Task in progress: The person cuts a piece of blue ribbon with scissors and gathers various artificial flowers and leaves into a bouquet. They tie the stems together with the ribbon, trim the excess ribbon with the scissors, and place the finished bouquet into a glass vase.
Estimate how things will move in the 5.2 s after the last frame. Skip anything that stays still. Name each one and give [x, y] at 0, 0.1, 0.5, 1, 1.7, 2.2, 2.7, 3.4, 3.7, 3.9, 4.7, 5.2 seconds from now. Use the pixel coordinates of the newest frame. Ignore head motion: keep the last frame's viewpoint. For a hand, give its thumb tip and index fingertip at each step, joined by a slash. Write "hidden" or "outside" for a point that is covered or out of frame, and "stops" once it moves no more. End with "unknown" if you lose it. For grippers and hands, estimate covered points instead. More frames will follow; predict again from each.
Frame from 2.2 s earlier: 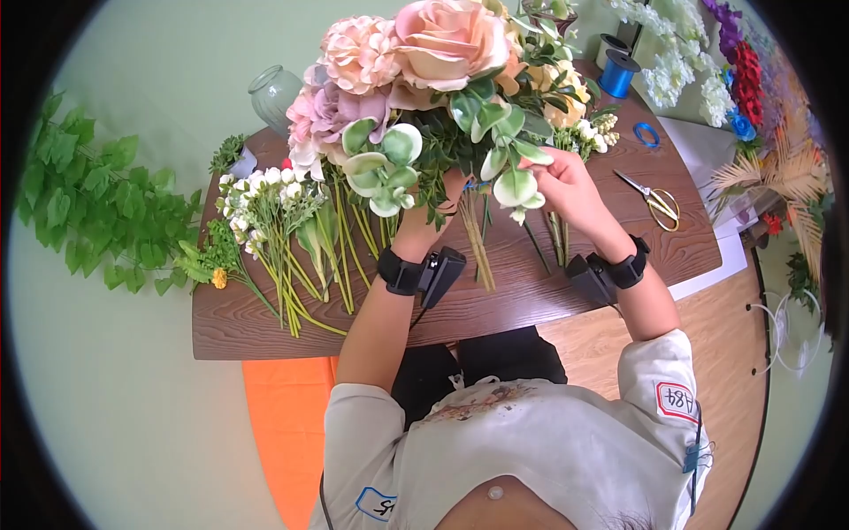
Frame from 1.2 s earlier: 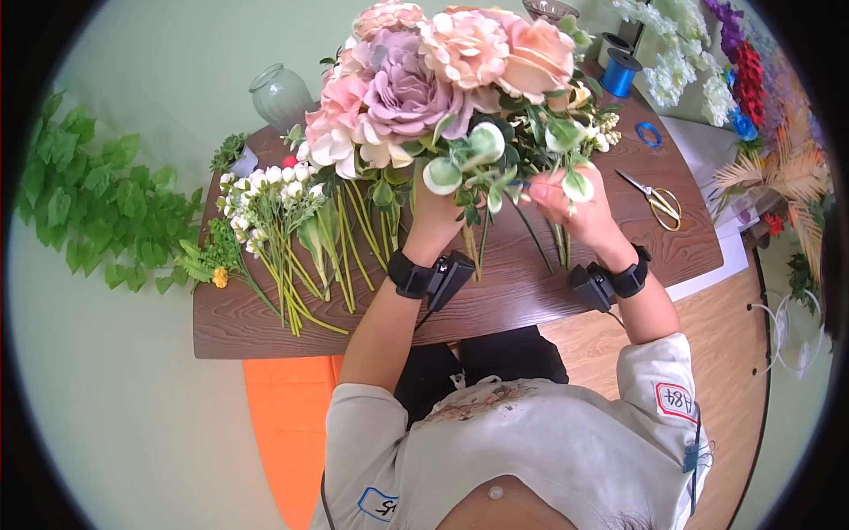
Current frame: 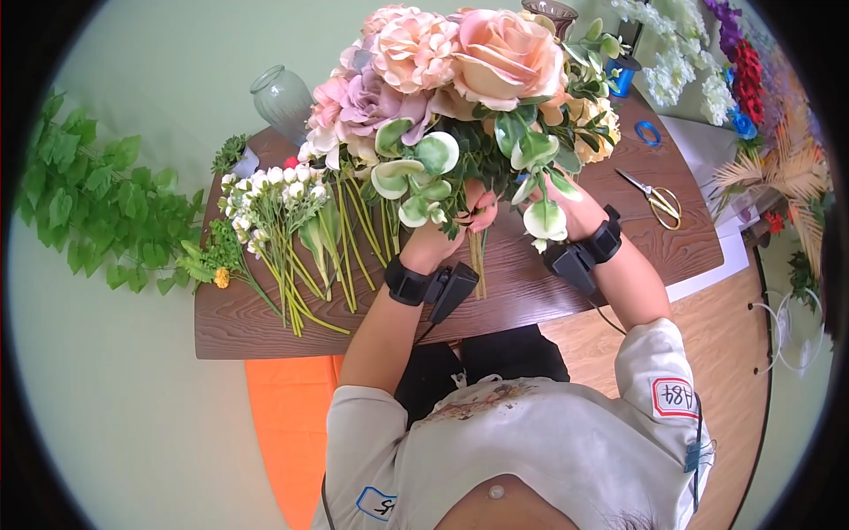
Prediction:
pink and purple flower bouquet: [454, 103] [454, 104] [471, 113] [426, 97] [425, 99] [437, 105] [435, 106] [437, 107] [462, 115] [481, 113] [491, 114] [497, 115]
blue ribbon piece: [521, 179] [522, 179] [555, 215] [530, 176] [517, 194] [531, 224] [521, 161] [513, 160] hidden hidden hidden hidden
left hand: [488, 186]/[475, 209] [488, 191]/[474, 211] [496, 205]/[474, 222] [460, 169]/[461, 186] [453, 161]/[470, 171] [471, 169]/[481, 189] [469, 164]/[473, 201] [463, 171]/[467, 194] [482, 185]/[484, 203] [491, 198]/[485, 182] [494, 195]/[491, 193] [493, 212]/[495, 193]
right hand: [508, 195]/[485, 184] [510, 196]/[487, 185] [500, 189]/[478, 178] [512, 193]/[493, 168] [502, 193]/[488, 183] [505, 207]/[493, 200] [499, 171]/[482, 173] [502, 173]/[495, 181] [508, 163]/[497, 163] [512, 173]/[506, 161] [542, 180]/[520, 164] [532, 155]/[510, 149]

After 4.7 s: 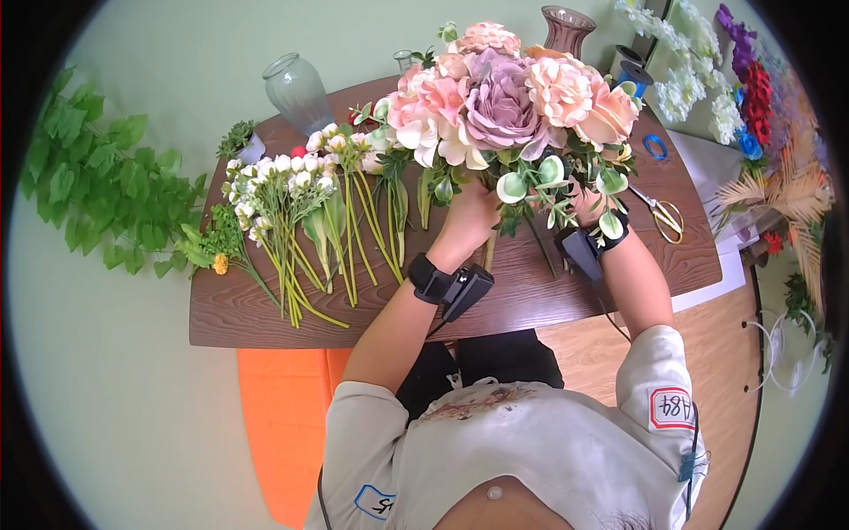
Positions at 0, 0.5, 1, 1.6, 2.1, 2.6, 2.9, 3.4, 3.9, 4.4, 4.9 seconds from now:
pink and purple flower bouquet: [507, 117] [513, 118] [486, 109] [469, 102] [449, 104] [452, 107] [449, 104] [442, 101] [398, 89] [411, 88] [418, 91]
blue ribbon piece: hidden hidden hidden hidden hidden hidden hidden [496, 186] [471, 175] hidden hidden
left hand: [504, 197]/[501, 195] [502, 214]/[505, 195] [490, 177]/[487, 179] [487, 168]/[486, 175] [471, 172]/[478, 183] [466, 186]/[464, 171] [480, 194]/[478, 181] [473, 170]/[470, 187] [435, 149]/[428, 156] [447, 140]/[432, 159] [449, 145]/[439, 163]
right hand: [553, 185]/[533, 168] [543, 160]/[521, 153] [519, 178]/[517, 163] [511, 175]/[514, 158] [506, 191]/[506, 200] [510, 215]/[492, 196] [511, 211]/[493, 197] [521, 172]/[515, 148] [543, 163]/[547, 158] [470, 155]/[467, 170] [465, 155]/[463, 159]

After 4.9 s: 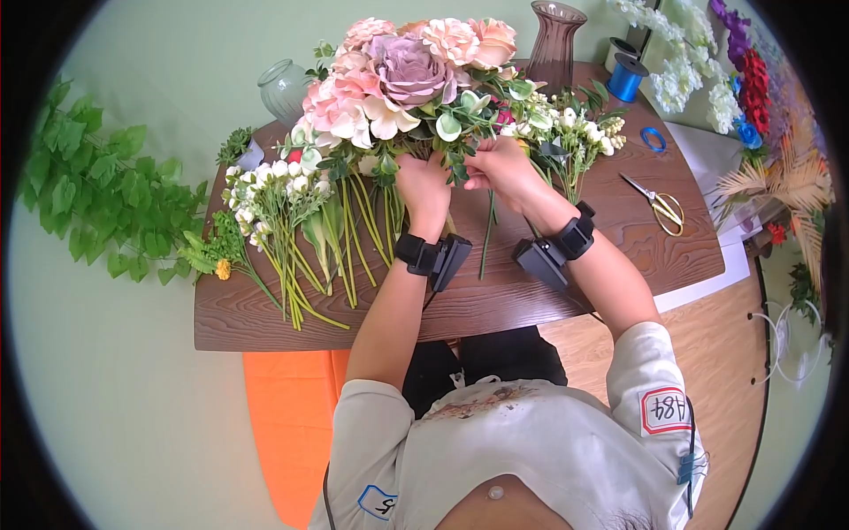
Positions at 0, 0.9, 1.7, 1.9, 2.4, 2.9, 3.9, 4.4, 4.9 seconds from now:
pink and purple flower bouquet: [409, 93] [427, 90] stops
blue ribbon piece: hidden [474, 157] [463, 169] [463, 171] hidden hidden hidden hidden hidden
left hand: [441, 145]/[432, 164] [453, 151]/[449, 158] [458, 157]/[458, 160] [453, 157]/[456, 158] [451, 158]/[451, 159] [456, 157]/[461, 158] [454, 156]/[452, 163] [459, 153]/[459, 155] [462, 155]/[461, 160]
right hand: [457, 154]/[455, 159] [464, 154]/[463, 147] [472, 148]/[472, 161] [476, 153]/[476, 159] [486, 161]/[484, 165] [480, 149]/[479, 136] [483, 161]/[479, 137] [478, 172]/[476, 151] [483, 181]/[479, 171]

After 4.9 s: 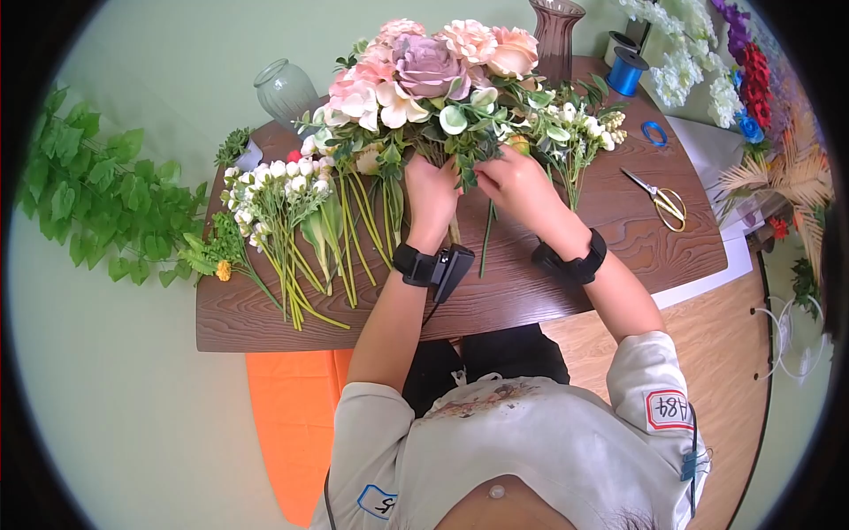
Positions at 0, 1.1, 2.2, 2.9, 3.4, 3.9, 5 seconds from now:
pink and purple flower bouquet: [427, 93] [436, 95] [456, 101] [448, 101] [434, 100] [434, 96] [427, 92]
blue ribbon piece: hidden [507, 149] hidden hidden hidden hidden [481, 186]
left hand: [459, 153]/[458, 158] [469, 159]/[471, 157] [471, 163]/[477, 182] [469, 164]/[472, 162] [460, 163]/[464, 162] [459, 159]/[465, 173] [470, 157]/[470, 154]
right hand: [481, 178]/[477, 168] [505, 155]/[495, 151] [501, 171]/[491, 164] [502, 155]/[495, 148] [506, 158]/[498, 164] [489, 183]/[502, 183] [489, 191]/[477, 193]

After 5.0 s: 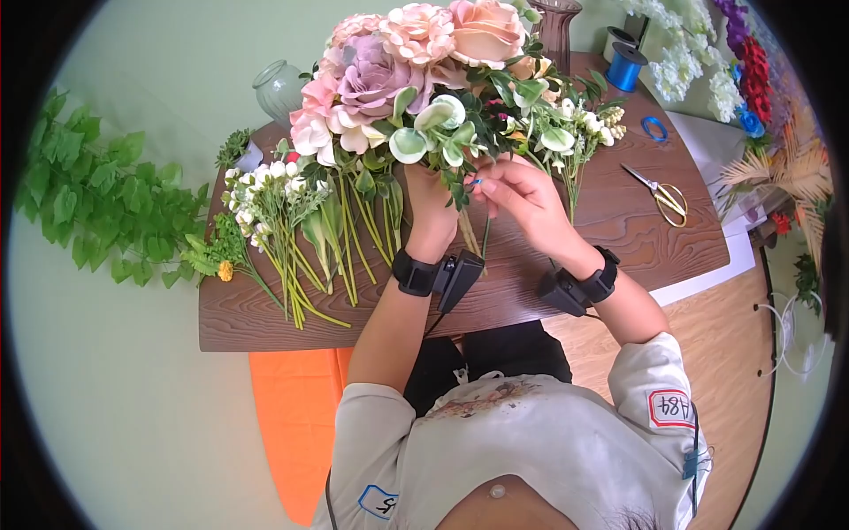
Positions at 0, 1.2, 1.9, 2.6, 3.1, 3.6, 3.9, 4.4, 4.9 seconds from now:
pink and purple flower bouquet: [422, 90] [437, 91] [452, 92] [453, 97] [451, 89] [455, 86] [466, 84] [459, 82] [398, 77]
blue ribbon piece: [478, 183] [479, 175] [479, 181] [490, 169] [507, 180] [505, 168] [509, 173] [514, 180] [476, 163]
left hand: [466, 154]/[467, 151] [472, 160]/[478, 147] [476, 160]/[482, 179] [478, 163]/[481, 166] [485, 158]/[489, 166] [486, 153]/[484, 168] [491, 151]/[485, 166] [489, 156]/[480, 170] [447, 149]/[445, 154]
right hand: [485, 188]/[474, 190] [514, 172]/[502, 160] [504, 168]/[510, 168] [500, 160]/[502, 151] [500, 152]/[507, 157] [521, 158]/[517, 147] [616, 154]/[610, 146] [668, 201]/[665, 190] [670, 204]/[673, 196]

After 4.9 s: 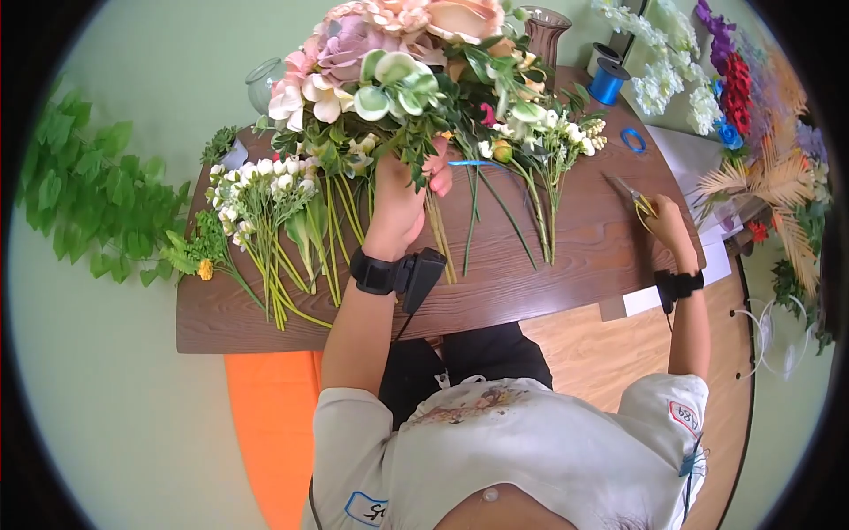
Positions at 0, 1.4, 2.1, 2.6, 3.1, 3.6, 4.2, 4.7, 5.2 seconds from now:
pink and purple flower bouquet: [401, 77] [400, 68] [421, 70] [429, 70] [432, 70] [407, 67] [429, 86] [459, 121] [459, 127]
blue ribbon piece: [470, 163] [482, 135] [465, 144] [465, 142] hidden hidden hidden hidden hidden
gold-handled scissors: [637, 201] [507, 208] [521, 208] [521, 210] [521, 209] [618, 197] [635, 201] [632, 199] [628, 191]
left hand: [442, 148]/[440, 153] [445, 134]/[451, 139] [451, 141]/[447, 156] [458, 143]/[454, 156] [462, 146]/[457, 158] [446, 141]/[445, 151] [445, 161]/[448, 157] [453, 192]/[446, 169] [459, 192]/[450, 166]
right hand: [648, 211]/[651, 203] [501, 211]/[498, 238] [526, 212]/[517, 241] [515, 211]/[514, 240] [513, 210]/[519, 240] [608, 187]/[622, 204] [636, 210]/[642, 217] [628, 216]/[630, 219] [624, 207]/[625, 207]

